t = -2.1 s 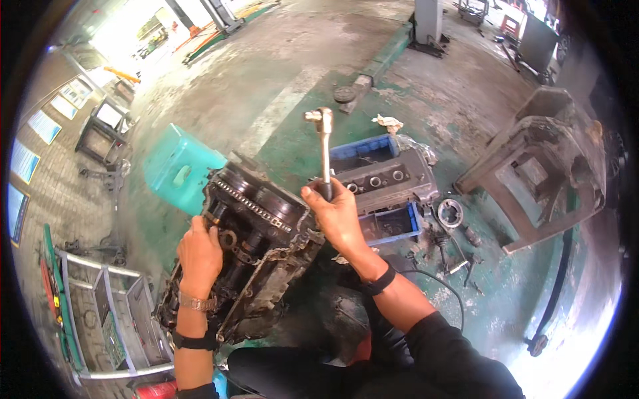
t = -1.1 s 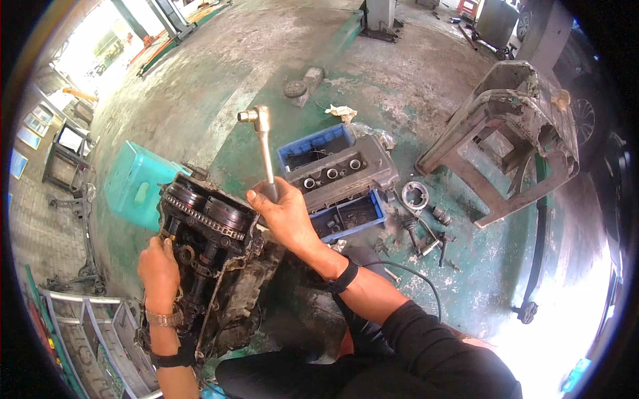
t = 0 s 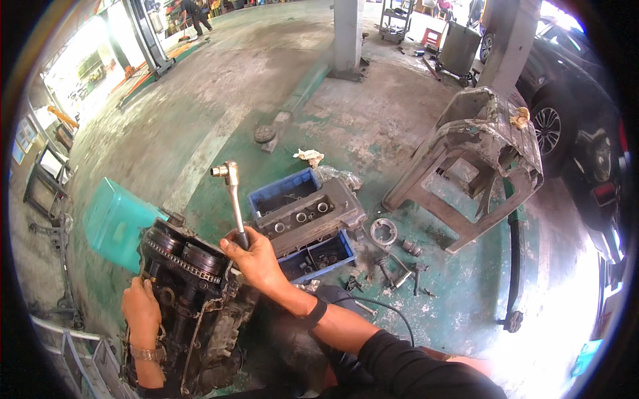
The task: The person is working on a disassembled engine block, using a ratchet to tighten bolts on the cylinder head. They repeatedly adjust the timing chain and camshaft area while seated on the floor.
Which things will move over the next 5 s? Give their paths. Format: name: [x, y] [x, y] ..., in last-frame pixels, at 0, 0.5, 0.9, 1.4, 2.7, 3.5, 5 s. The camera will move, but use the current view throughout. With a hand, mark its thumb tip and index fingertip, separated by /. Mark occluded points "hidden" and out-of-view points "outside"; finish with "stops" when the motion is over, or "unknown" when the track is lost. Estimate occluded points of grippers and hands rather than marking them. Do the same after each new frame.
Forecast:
chrome ratchet wrench with black grip: [236, 205] [236, 205] [236, 206] [246, 203] [249, 200] stops
right hand: [221, 242]/[228, 243] [222, 241]/[229, 244] [222, 241]/[228, 243] [230, 238]/[234, 238] [236, 234]/[238, 233] stops

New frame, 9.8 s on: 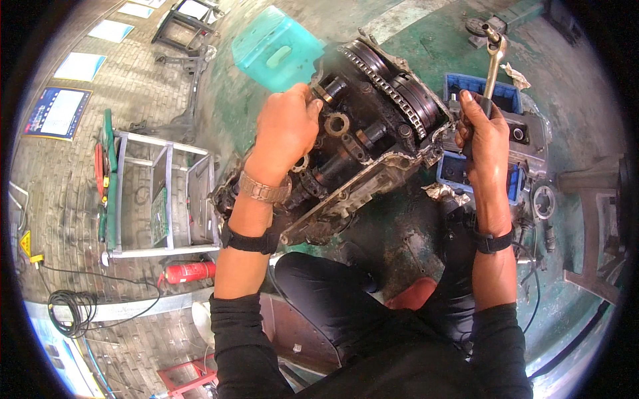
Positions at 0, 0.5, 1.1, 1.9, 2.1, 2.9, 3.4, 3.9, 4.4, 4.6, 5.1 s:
chrome ratchet wrench with black grip: [490, 80] [488, 81] [485, 81] [458, 66] [461, 67] [457, 68] [470, 75] [476, 83] [430, 92] [403, 118] [536, 109]
small dark metal bolt: hidden hidden hidden hidden hidden hidden hidden hidden [340, 161] [372, 180] hidden
right hand: [462, 93]/[464, 104] [460, 96]/[460, 101] [457, 101]/[453, 106] [432, 93]/[434, 95] [431, 94]/[436, 92] [429, 93]/[431, 92] [439, 101]/[437, 106] [448, 104]/[444, 104] [398, 149]/[396, 135] [385, 179]/[380, 167] [495, 153]/[495, 146]

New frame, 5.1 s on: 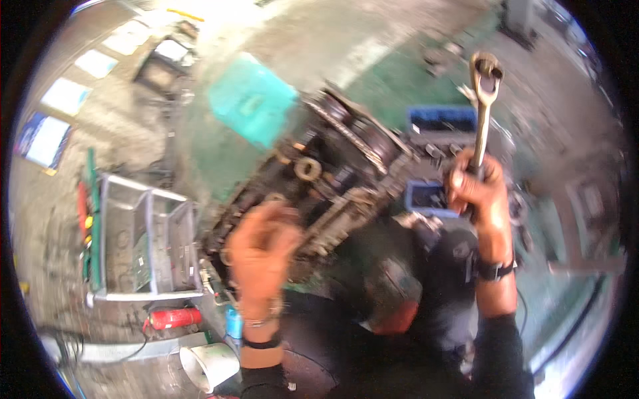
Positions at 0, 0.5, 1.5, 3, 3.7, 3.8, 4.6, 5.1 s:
chrome ratchet wrench with black grip: [481, 128] [504, 245] [477, 273] [325, 134] [309, 141] [309, 141] [328, 143] [333, 140]
left hand: [290, 231]/[276, 204] [214, 244]/[210, 238] [221, 241]/[217, 240] [303, 185]/[274, 177] [305, 185]/[275, 176] [305, 186]/[275, 177] [311, 109]/[303, 104] [319, 118]/[320, 118]
right hand: [447, 175]/[447, 168] [490, 254]/[490, 260] [465, 283]/[466, 288] [345, 163]/[340, 133] [339, 169]/[321, 140] [339, 169]/[321, 140] [344, 174]/[329, 153] [348, 176]/[325, 139]

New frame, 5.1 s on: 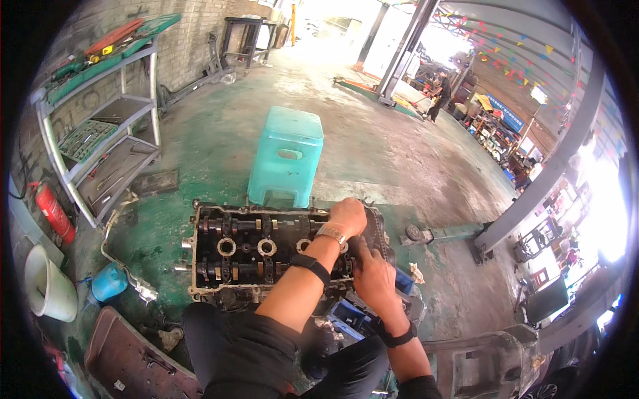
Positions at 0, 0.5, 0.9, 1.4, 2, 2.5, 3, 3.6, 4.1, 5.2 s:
chrome ratchet wrench with black grip: [357, 239] [364, 237] [360, 241] [363, 238] [363, 238] [364, 236] [362, 229] [338, 230] [350, 235] [354, 237]
left hand: [355, 220]/[352, 219] [357, 213]/[353, 215] [356, 216]/[352, 217] [356, 218]/[351, 217] [355, 219]/[350, 217] [355, 215]/[349, 216] [357, 209]/[348, 214] [352, 209]/[345, 208] [353, 207]/[346, 209] [352, 212]/[346, 213]
right hand: [358, 266]/[363, 237] [362, 261]/[370, 236] [355, 262]/[364, 241] [359, 261]/[367, 239] [358, 262]/[366, 240] [363, 261]/[367, 238] [369, 255]/[372, 233] [324, 260]/[339, 238] [351, 267]/[359, 245] [355, 270]/[360, 244]

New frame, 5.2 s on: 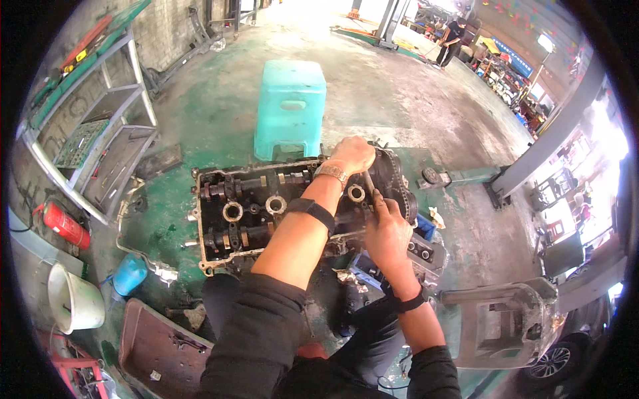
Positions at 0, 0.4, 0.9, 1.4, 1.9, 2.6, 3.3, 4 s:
chrome ratchet wrench with black grip: [369, 184] [374, 185] [378, 186] [383, 184] [389, 180] [393, 173] [379, 154] [368, 172]
left hand: [365, 157]/[359, 158] [368, 163]/[367, 159] [369, 162]/[369, 156] [373, 159]/[371, 155] [373, 151]/[367, 151] [368, 152]/[364, 156] [356, 142]/[345, 154] [346, 138]/[342, 152]
right hand: [374, 220]/[378, 191] [373, 216]/[378, 189] [381, 214]/[376, 186] [382, 214]/[381, 188] [388, 205]/[393, 181] [397, 194]/[402, 171] [394, 163]/[401, 152] [383, 194]/[395, 189]

